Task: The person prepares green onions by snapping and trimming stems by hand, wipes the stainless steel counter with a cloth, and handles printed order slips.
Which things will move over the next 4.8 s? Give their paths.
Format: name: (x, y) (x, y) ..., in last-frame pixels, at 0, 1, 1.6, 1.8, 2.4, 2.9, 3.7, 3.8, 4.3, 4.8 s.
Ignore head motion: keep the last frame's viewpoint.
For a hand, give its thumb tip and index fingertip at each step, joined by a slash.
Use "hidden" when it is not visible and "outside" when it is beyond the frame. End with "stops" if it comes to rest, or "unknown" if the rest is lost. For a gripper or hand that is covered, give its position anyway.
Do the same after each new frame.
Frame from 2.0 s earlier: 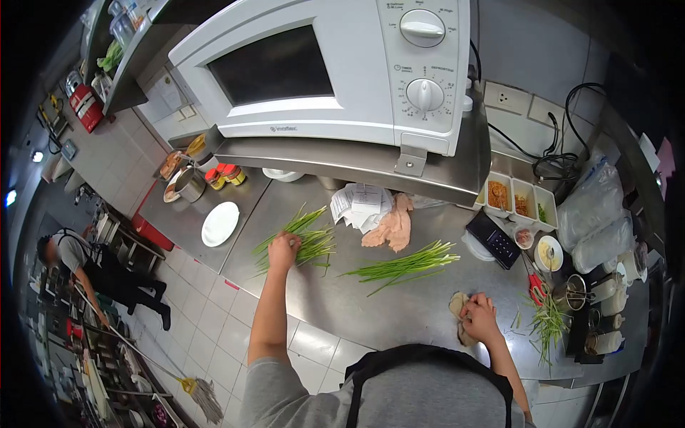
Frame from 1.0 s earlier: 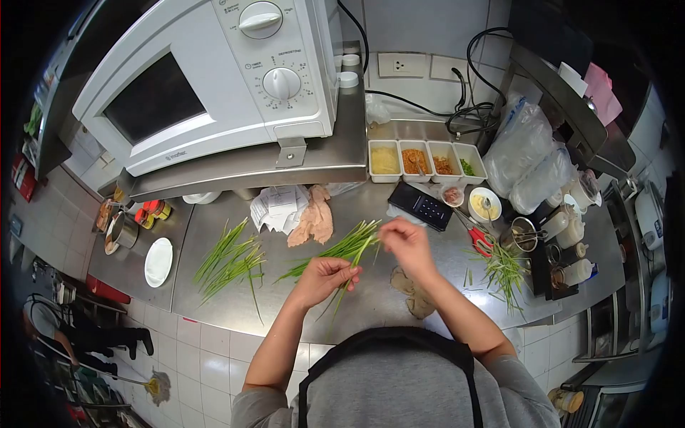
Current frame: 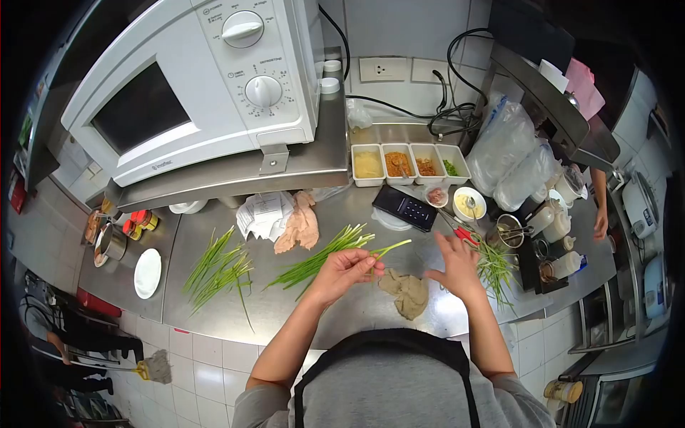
beige wiping cloth: (407, 294) (407, 294) (407, 294) (407, 294) (407, 294) (407, 294) (407, 294) (407, 294) (407, 294) (425, 301)
green onion stalk: (362, 262) (373, 262) (346, 256) (329, 257) hidden hidden hidden hidden hidden hidden
thin green onion leaf: hidden hidden hidden hidden (331, 266) (344, 260) hidden hidden hidden hidden
left hand: (372, 262)/(379, 260) (366, 259)/(377, 270) (291, 273)/(297, 275) (281, 276)/(287, 276) (318, 249)/(329, 245) (333, 282)/(342, 282) (312, 287)/(319, 288) (320, 287)/(326, 287) (334, 292)/(339, 292) (450, 263)/(452, 256)
right hand: (427, 266)/(436, 238) (401, 231)/(395, 233) (377, 230)/(371, 231) (358, 234)/(355, 239) (332, 267)/(331, 268) (356, 229)/(354, 231) (357, 238)/(357, 226) (344, 237)/(344, 222) (376, 263)/(377, 249) (404, 295)/(399, 284)

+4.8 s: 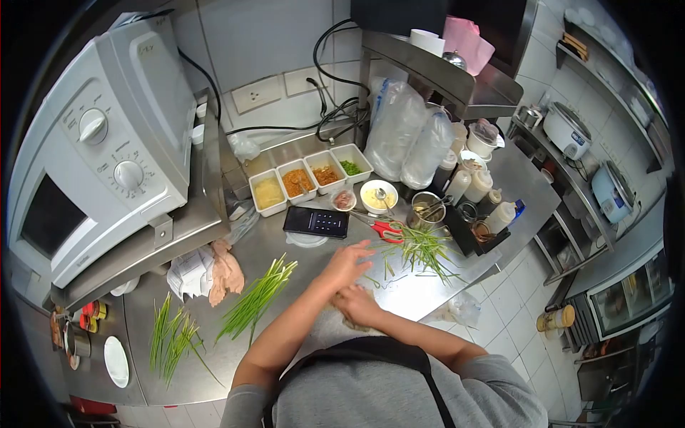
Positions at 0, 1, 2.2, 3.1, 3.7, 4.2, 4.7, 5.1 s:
beige wiping cloth: (353, 310) (389, 273) stops
printed order slip: hidden hidden (271, 195) (315, 177) outside outside stops
printed order slip: hidden hidden (234, 179) (258, 132) (396, 176) (425, 190) (436, 188) (444, 281)
printed order slip: hidden hidden (224, 206) (203, 151) (310, 203) (370, 246) (417, 235) (441, 302)
left hand: (371, 263)/(372, 255) (313, 309)/(313, 306) (257, 171)/(298, 153) (197, 138)/(256, 114) (364, 150)/(356, 160) (441, 193)/(401, 174) (463, 229)/(394, 162) (453, 306)/(440, 294)
right hand: (341, 306)/(332, 298) outside (310, 263)/(299, 216) (358, 189)/(323, 161) outside outside (450, 205)/(442, 196) (442, 272)/(424, 278)

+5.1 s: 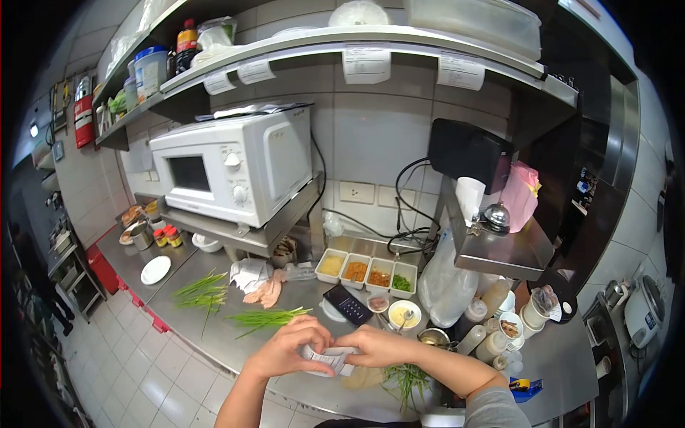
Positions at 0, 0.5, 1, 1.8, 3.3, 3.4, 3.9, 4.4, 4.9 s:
printed order slip: (340, 360) (166, 402) hidden hidden hidden hidden hidden hidden hidden
printed order slip: (318, 361) (152, 418) hidden hidden hidden hidden hidden hidden hidden
left hand: (329, 377)/(317, 352) (127, 398)/(134, 409) unknown
right hand: (350, 359)/(335, 352) (176, 417)/(171, 410) unknown

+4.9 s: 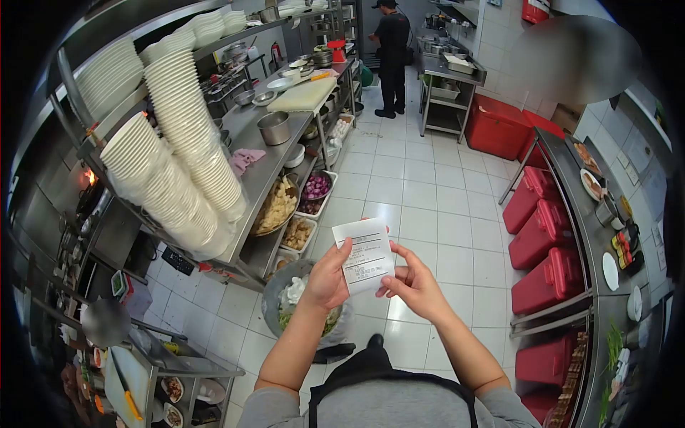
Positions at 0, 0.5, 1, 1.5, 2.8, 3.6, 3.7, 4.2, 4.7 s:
printed order slip: (364, 255) (343, 166) (353, 90) (310, 39) hidden hidden hidden hidden hidden
left hand: (347, 236)/(373, 226) (343, 158)/(343, 153) (353, 94)/(349, 83) (310, 46)/(310, 38) (372, 95)/(369, 90) (518, 223)/(511, 226) (538, 244)/(536, 248) (604, 350)/(605, 355) (614, 364)/(614, 363)
right hand: (385, 280)/(388, 246) (436, 230)/(438, 217) (449, 221)/(454, 225) (408, 134)/(410, 140) (425, 192)/(417, 195) (489, 274)/(492, 286) (486, 299)/(488, 311) (440, 378)/(434, 386) (581, 407)/(583, 409)

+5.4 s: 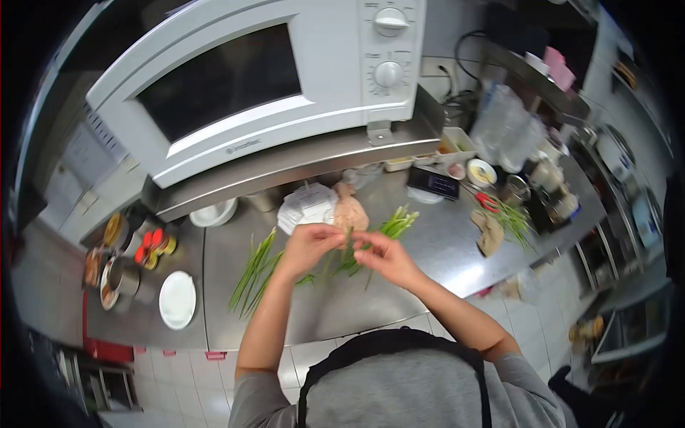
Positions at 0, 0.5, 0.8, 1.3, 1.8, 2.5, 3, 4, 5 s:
green onion stalk: (347, 248) (385, 234) hidden hidden hidden hidden hidden hidden hidden
green onion stalk: hidden hidden hidden (284, 280) (382, 275) (425, 257) (431, 254) (441, 243) (442, 236)
left hand: (338, 238)/(340, 236) (385, 226)/(385, 217) (330, 259)/(328, 252) (281, 287)/(278, 289) (376, 284)/(381, 285) (419, 245)/(418, 245) (428, 245)/(427, 245) (442, 247)/(440, 246) (433, 254)/(440, 257)
right hand: (358, 255)/(354, 244) (385, 216)/(380, 218) (449, 190)/(444, 193) (482, 217)/(483, 203) (388, 265)/(383, 266) (433, 257)/(433, 256) (432, 254)/(436, 259) (448, 232)/(447, 231) (448, 216)/(449, 215)

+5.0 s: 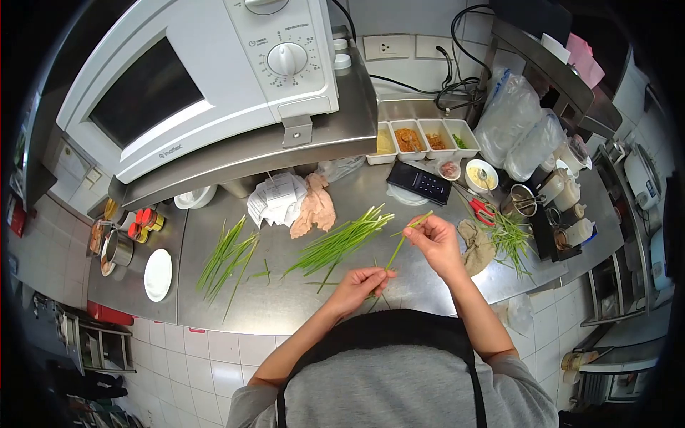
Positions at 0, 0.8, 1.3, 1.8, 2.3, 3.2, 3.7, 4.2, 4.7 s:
green onion leaf trimmings: hidden (367, 287) (350, 294) (422, 247) (517, 221) hidden hidden hidden hidden
long green onion leaf: hidden hidden hidden hidden hidden hidden hidden (529, 236) (545, 226)
left hand: (382, 272)/(393, 276) (348, 290)/(355, 271) (318, 282)/(324, 272) (273, 277)/(275, 267) (270, 277)/(273, 267) (338, 252)/(345, 244) (373, 246)/(381, 239) (496, 258)/(498, 249) (528, 241)/(524, 240)
right hand: (404, 231)/(406, 230) (382, 289)/(369, 266) (367, 293)/(362, 284) (435, 255)/(436, 254) (522, 225)/(524, 210) (525, 223)/(532, 216) (507, 262)/(511, 262) (515, 258)/(516, 257) (534, 237)/(531, 239)

